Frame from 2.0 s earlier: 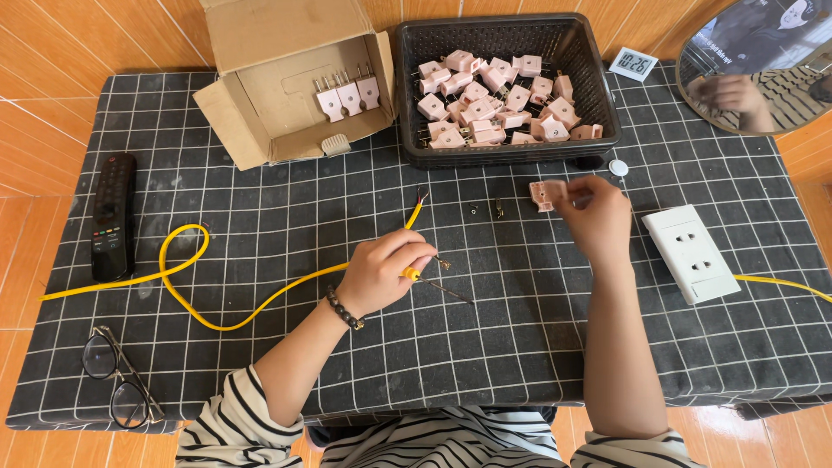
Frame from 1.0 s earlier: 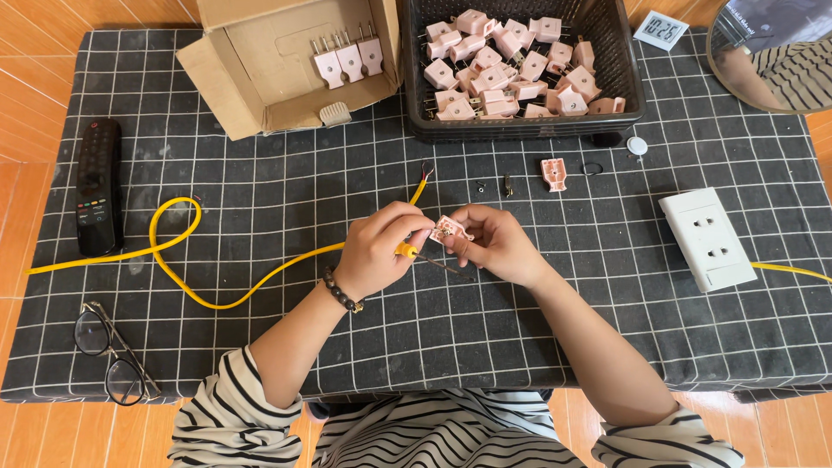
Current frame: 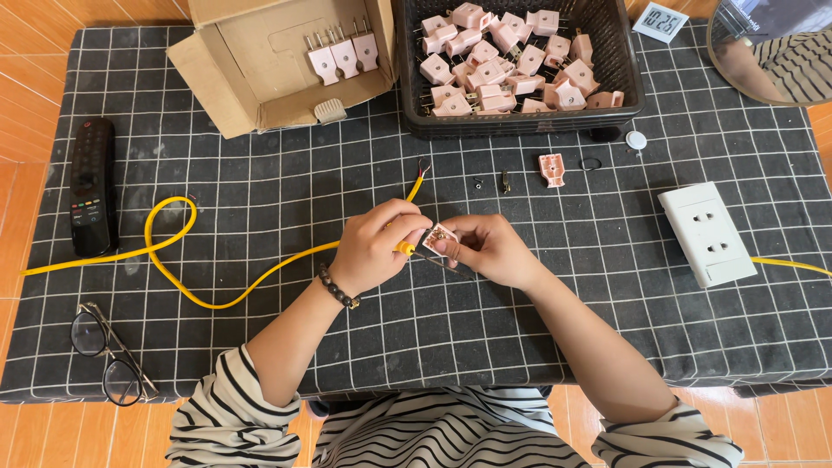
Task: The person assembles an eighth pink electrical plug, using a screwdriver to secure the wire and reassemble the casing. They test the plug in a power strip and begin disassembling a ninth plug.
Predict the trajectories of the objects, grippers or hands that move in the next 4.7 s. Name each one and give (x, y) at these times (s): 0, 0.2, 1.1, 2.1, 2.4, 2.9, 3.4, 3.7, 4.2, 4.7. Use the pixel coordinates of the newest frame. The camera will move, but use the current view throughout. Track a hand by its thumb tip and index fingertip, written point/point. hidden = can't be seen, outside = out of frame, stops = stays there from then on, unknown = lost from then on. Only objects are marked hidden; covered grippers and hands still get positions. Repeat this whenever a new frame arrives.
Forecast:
yellow-handled screwdriver: (410, 250) (410, 248) (417, 216) stops
pink plug base: (441, 241) (440, 240) (497, 176) (489, 185) stops
metal plug prong: (432, 231) (431, 233) (492, 161) (480, 171) (474, 174) stops
left hand: (421, 230)/(426, 226) (423, 230)/(428, 223) (418, 222)/(423, 205) (424, 229)/(428, 217) (419, 223)/(423, 215) (412, 215)/(415, 211) (412, 215)/(413, 212) (422, 221)/(422, 212) stops
right hand: (432, 243)/(427, 238) (432, 247)/(427, 241) (493, 181)/(499, 170) (482, 189)/(489, 178) stops

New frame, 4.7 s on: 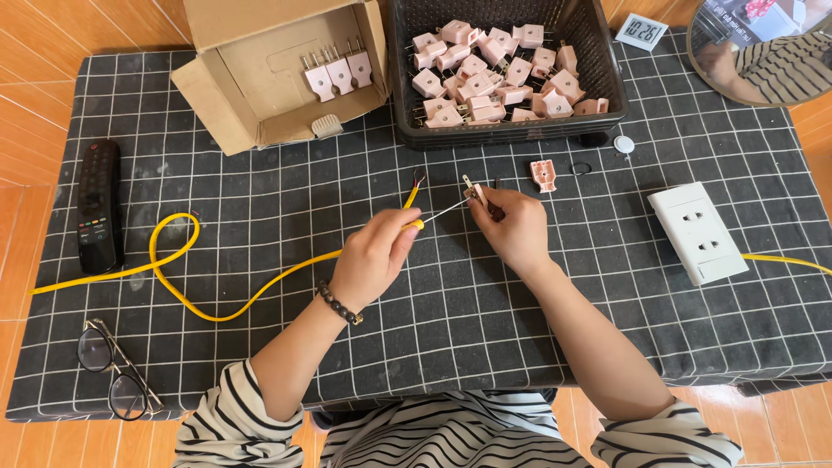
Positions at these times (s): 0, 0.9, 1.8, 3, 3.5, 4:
yellow-handled screwdriver: (416, 225) (412, 225) (411, 228) (440, 268) stops
pink plug base: (477, 195) (474, 197) (472, 199) (508, 183) (512, 180) (485, 197)
metal plug prong: (467, 183) (465, 185) (461, 188) (510, 167) (512, 163) (481, 176)
metal plug prong: hidden hidden hidden (497, 194) (495, 191) (449, 202)
left hand: (413, 229)/(419, 217) (410, 226)/(412, 207) (414, 229)/(418, 212) (443, 273)/(446, 273) (445, 275)/(446, 273) (429, 239)/(430, 207)
right hand: (473, 201)/(479, 190) (471, 203)/(477, 191) (467, 207)/(473, 196) (505, 176)/(500, 183) (510, 173)/(503, 180) (484, 194)/(467, 196)

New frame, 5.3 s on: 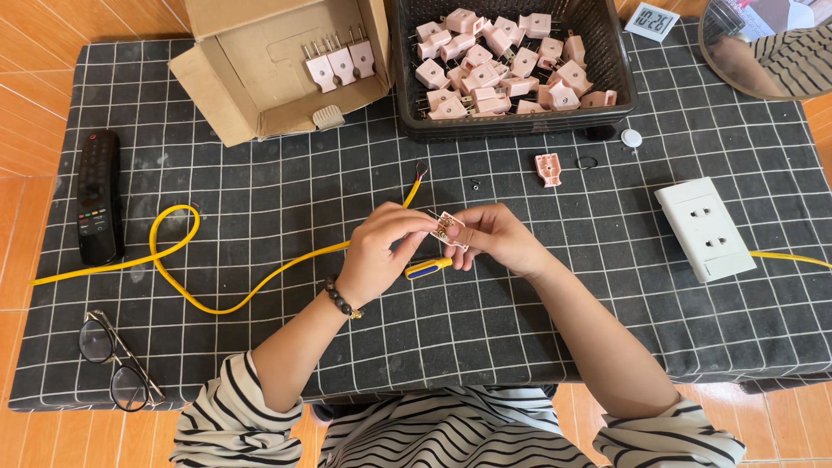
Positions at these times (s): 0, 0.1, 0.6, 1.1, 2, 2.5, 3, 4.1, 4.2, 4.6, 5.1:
yellow-handled screwdriver: (441, 264) (441, 264) (441, 264) (441, 264) (441, 264) (443, 256) (422, 220) (417, 213) stops
pink plug base: (450, 230) (449, 232) (448, 235) (449, 235) (469, 217) (506, 176) (505, 172) (483, 186) stops
metal plug prong: (439, 217) (437, 218) (437, 222) (437, 222) (470, 193) (519, 155) (518, 156) (488, 173) stops
metal plug prong: (434, 227) (434, 229) (435, 234) (434, 232) (459, 196) (509, 151) (507, 153) (477, 171) stops
left hand: (423, 227)/(437, 226) (422, 227)/(435, 228) (426, 230)/(439, 228) (425, 231)/(436, 230) (430, 240)/(436, 214) (432, 264)/(447, 244) (424, 231)/(421, 210) (416, 218)/(407, 210) (414, 215)/(414, 213) (411, 220)/(408, 199) (416, 220)/(422, 191)
right hand: (445, 230)/(438, 240) (443, 235)/(439, 240) (440, 242)/(439, 247) (440, 242)/(439, 246) (462, 218)/(456, 221) (502, 171)/(498, 173) (496, 171)/(499, 173) (473, 191)/(477, 187) stops

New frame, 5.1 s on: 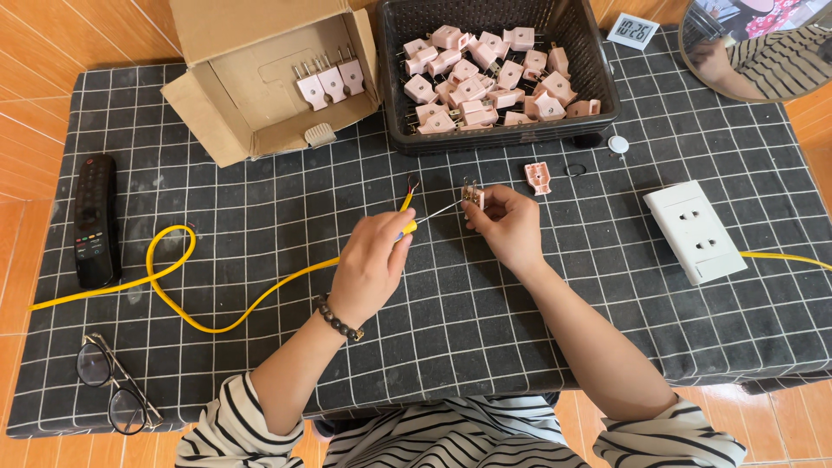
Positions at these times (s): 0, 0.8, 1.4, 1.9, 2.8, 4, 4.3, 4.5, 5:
yellow-handled screwdriver: (408, 227) (408, 230) (425, 239) (453, 292) stops
pink plug base: (473, 199) (472, 200) (528, 170) (528, 179) (446, 236) (438, 230) (435, 233) (434, 234) (432, 227)
pink plug cover: (537, 178) (537, 178) (539, 180) (540, 182) (427, 238) (422, 234) (426, 236) stops
metal plug prong: (474, 186) (472, 185) (535, 152) (535, 163) (452, 212) (439, 205) hidden hidden hidden
metal plug prong: (465, 186) (464, 187) (526, 150) (523, 162) (442, 211) (427, 204) hidden hidden hidden
left hand: (409, 234)/(414, 206) (400, 233)/(406, 210) (422, 244)/(433, 231) (455, 294)/(458, 291) (445, 262)/(420, 210) (425, 250)/(419, 212) (426, 251)/(426, 216) (424, 252)/(427, 216) (430, 248)/(419, 212)
right hand: (465, 206)/(469, 202) (465, 208)/(467, 203) (524, 174)/(534, 166) (525, 185)/(533, 175) (442, 233)/(432, 233) (448, 218)/(429, 214) (440, 231)/(420, 221) (428, 243)/(416, 224) (427, 245)/(420, 224)

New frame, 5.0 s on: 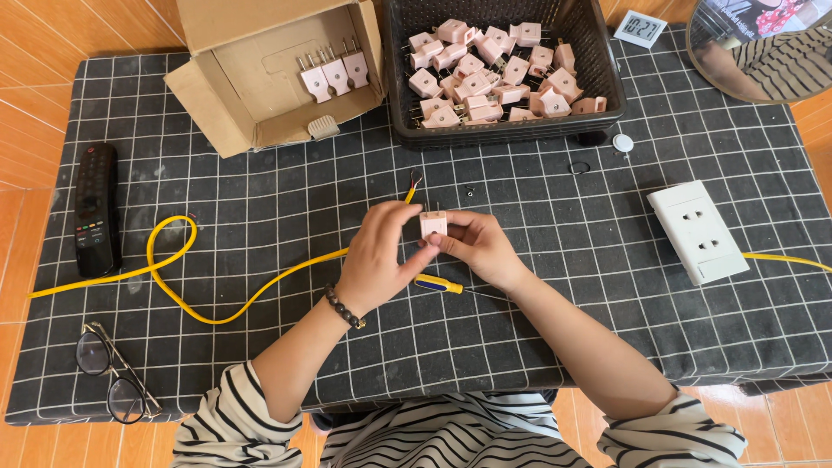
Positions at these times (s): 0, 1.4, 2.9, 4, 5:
pink plug base: (434, 222) (434, 260) (423, 239) (430, 244) (432, 247)
pink plug cover: (433, 229) (434, 264) (424, 241) (431, 246) (433, 248)
small casing screw: (469, 189) (468, 186) (448, 221) hidden hidden
left hand: (432, 244)/(422, 207) (436, 252)/(415, 279) (424, 228)/(417, 260) (429, 237)/(416, 265) (429, 244)/(415, 270)
right hand: (428, 241)/(422, 220) (475, 193)/(473, 188) (450, 226)/(445, 217) (431, 232)/(423, 223) (457, 205)/(456, 204)

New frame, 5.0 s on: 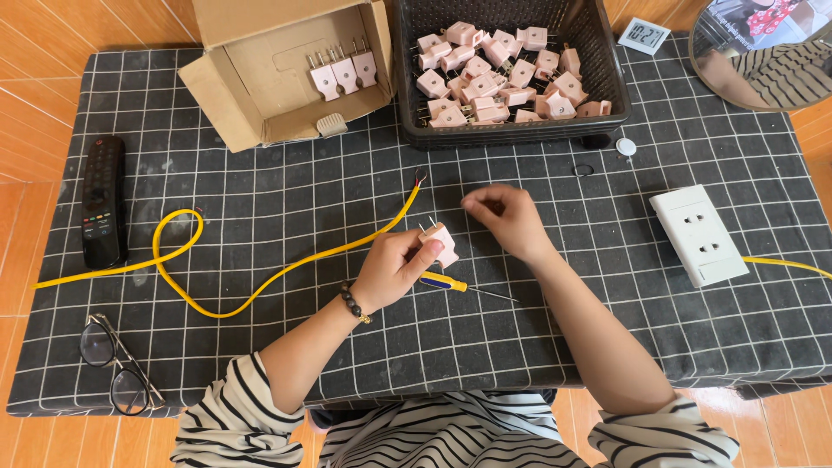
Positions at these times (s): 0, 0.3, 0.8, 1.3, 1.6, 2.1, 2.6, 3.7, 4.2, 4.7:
yellow-handled screwdriver: (456, 285) (456, 285) (456, 285) (459, 285) (451, 270) (424, 226) (419, 229) (428, 226) (424, 218) (422, 212)
pink plug base: (439, 244) (443, 249) (438, 244) (506, 172) (527, 155) (507, 172) (495, 179) (492, 181) (491, 186) (491, 188)
pink plug cover: (441, 246) (444, 252) (439, 247) (506, 175) (527, 157) (507, 175) (494, 184) (488, 186) stops
left hand: (437, 241)/(423, 267) (441, 244)/(424, 270) (436, 239)/(421, 266) (433, 292)/(454, 275) (434, 259)/(453, 256) (420, 234)/(413, 220) (418, 236)/(417, 225) (422, 235)/(432, 236) (424, 230)/(422, 209) (416, 221)/(425, 217)
right hand: (464, 204)/(463, 204) (445, 238)/(435, 239) (450, 235)/(434, 243) (508, 182)/(497, 179) (521, 165)/(516, 159) (493, 186)/(499, 174) (482, 198)/(493, 189) stops

